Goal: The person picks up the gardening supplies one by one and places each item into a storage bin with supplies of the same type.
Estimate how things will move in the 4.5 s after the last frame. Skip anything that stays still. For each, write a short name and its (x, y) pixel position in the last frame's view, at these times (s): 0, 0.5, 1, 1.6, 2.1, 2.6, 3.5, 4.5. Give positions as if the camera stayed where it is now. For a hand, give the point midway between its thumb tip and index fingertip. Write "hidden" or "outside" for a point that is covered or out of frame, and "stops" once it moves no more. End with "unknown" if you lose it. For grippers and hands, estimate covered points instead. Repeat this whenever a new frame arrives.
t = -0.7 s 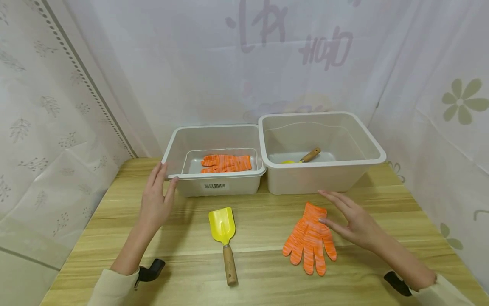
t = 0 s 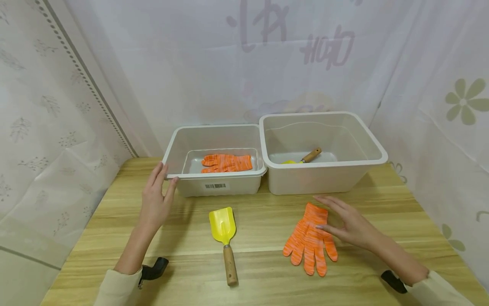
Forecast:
right hand: (313, 214) (311, 216) (309, 217) (311, 213) (310, 216) (308, 224) (306, 226) (305, 220)

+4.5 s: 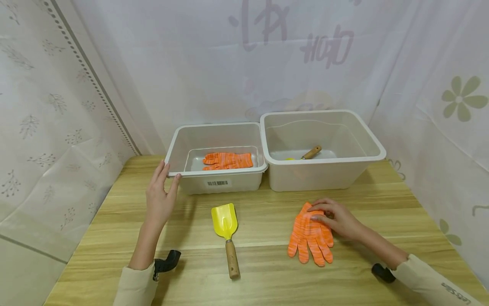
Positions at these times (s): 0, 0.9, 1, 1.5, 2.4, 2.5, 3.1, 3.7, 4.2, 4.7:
orange knit gardening glove: (311, 232) (308, 226) (308, 226) (306, 220) (298, 209) (297, 207) (291, 201) (284, 195) (281, 192) (279, 191)
right hand: (305, 216) (306, 211) (306, 210) (307, 205) (302, 196) (300, 195) (295, 188) (290, 181) (287, 176) (282, 175)

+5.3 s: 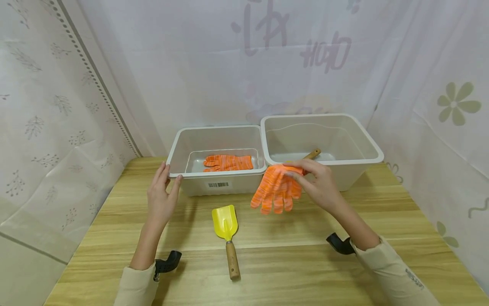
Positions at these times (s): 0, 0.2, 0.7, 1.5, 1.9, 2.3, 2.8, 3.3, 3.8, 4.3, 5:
orange knit gardening glove: (277, 188) (276, 186) (273, 180) (268, 172) (266, 169) (263, 166) (261, 163) (257, 160) (255, 157) (252, 155) (249, 151)
right hand: (280, 172) (279, 169) (275, 163) (270, 154) (267, 150) (264, 148) (262, 144) (257, 141) (254, 139) (251, 136) (246, 131)

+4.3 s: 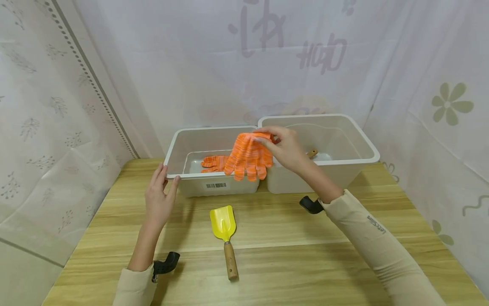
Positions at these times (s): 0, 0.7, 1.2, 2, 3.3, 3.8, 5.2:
orange knit gardening glove: (249, 156) (246, 152) (243, 149) (240, 145) (237, 143) (234, 142) (229, 140)
right hand: (249, 137) (243, 132) (240, 128) (236, 124) (232, 121) (229, 121) (223, 121)

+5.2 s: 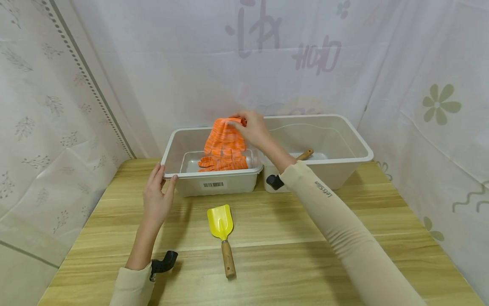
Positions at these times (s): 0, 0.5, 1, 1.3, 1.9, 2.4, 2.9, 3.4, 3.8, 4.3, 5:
orange knit gardening glove: (226, 139) (224, 142) (223, 145) (222, 146) (223, 154) (224, 162) stops
right hand: (220, 120) (219, 122) (218, 123) (216, 125) (216, 125) (219, 126) (221, 127) (223, 129) (224, 131) (229, 131) (237, 134)

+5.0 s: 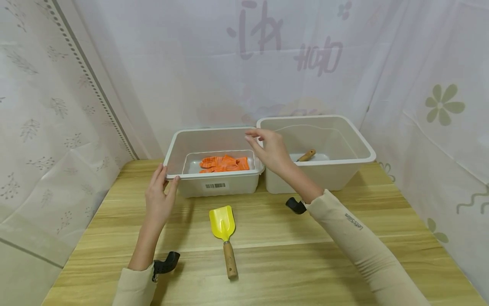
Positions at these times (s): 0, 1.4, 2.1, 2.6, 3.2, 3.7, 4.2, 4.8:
right hand: (238, 135) (258, 138) (268, 138) (276, 137) (290, 137) (302, 136) (314, 137) (330, 137)

